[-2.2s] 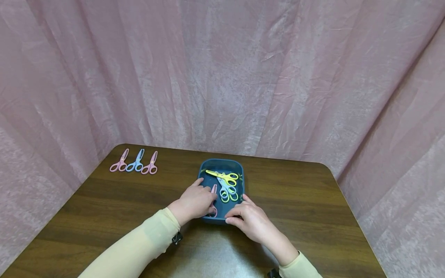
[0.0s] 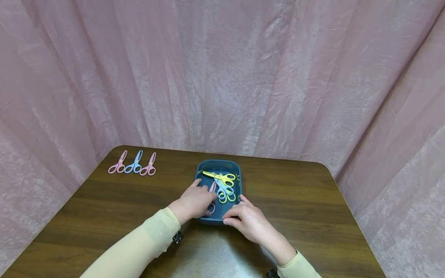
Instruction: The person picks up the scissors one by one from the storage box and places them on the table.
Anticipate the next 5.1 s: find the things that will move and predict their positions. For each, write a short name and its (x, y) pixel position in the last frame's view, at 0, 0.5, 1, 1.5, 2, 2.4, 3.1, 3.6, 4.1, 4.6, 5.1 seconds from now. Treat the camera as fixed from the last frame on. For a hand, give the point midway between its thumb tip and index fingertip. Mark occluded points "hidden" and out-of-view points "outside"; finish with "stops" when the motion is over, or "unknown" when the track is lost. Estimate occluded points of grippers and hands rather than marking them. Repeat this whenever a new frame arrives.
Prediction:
pink scissors: (211, 198) (211, 197) (211, 201) (211, 200) (211, 199) (213, 192) (213, 190) (216, 190) (215, 192) (212, 185) (204, 183)
left hand: (212, 208) (213, 206) (212, 204) (214, 210) (215, 209) (215, 209) (211, 203) (211, 198) (209, 195) (205, 189) (196, 190)

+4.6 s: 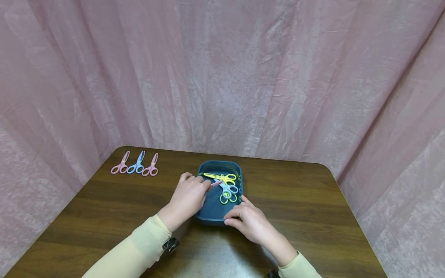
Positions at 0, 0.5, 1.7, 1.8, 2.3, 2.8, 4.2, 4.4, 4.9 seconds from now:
pink scissors: (213, 185) (206, 184) (184, 183) (183, 184) (178, 188) (177, 191) (172, 188) stops
left hand: (206, 189) (197, 191) (178, 190) (177, 190) (172, 193) (171, 196) stops

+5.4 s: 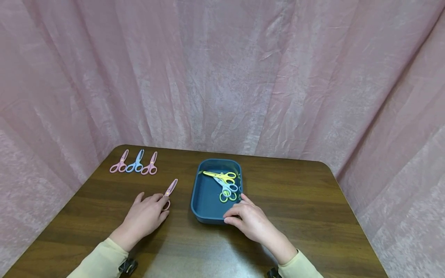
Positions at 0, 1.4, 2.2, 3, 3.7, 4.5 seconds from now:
pink scissors: (168, 194) (170, 196) (171, 190) (171, 180) (171, 170) (169, 165)
left hand: (167, 206) (175, 213) (176, 206) (176, 194) (177, 183) (176, 178)

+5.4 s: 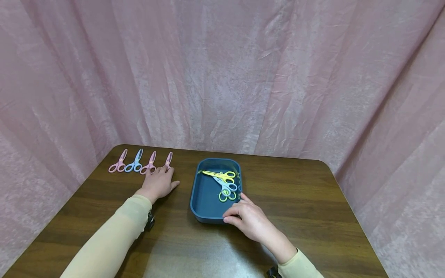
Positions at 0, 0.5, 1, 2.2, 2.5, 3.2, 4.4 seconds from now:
left hand: (175, 175) (175, 171) (184, 173) (215, 189) (220, 191) (224, 195) (221, 199)

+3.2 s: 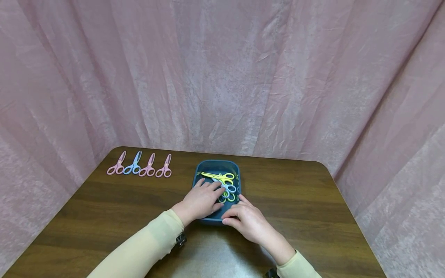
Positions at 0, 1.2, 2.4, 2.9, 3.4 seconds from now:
light blue scissors: (225, 187) (218, 188) stops

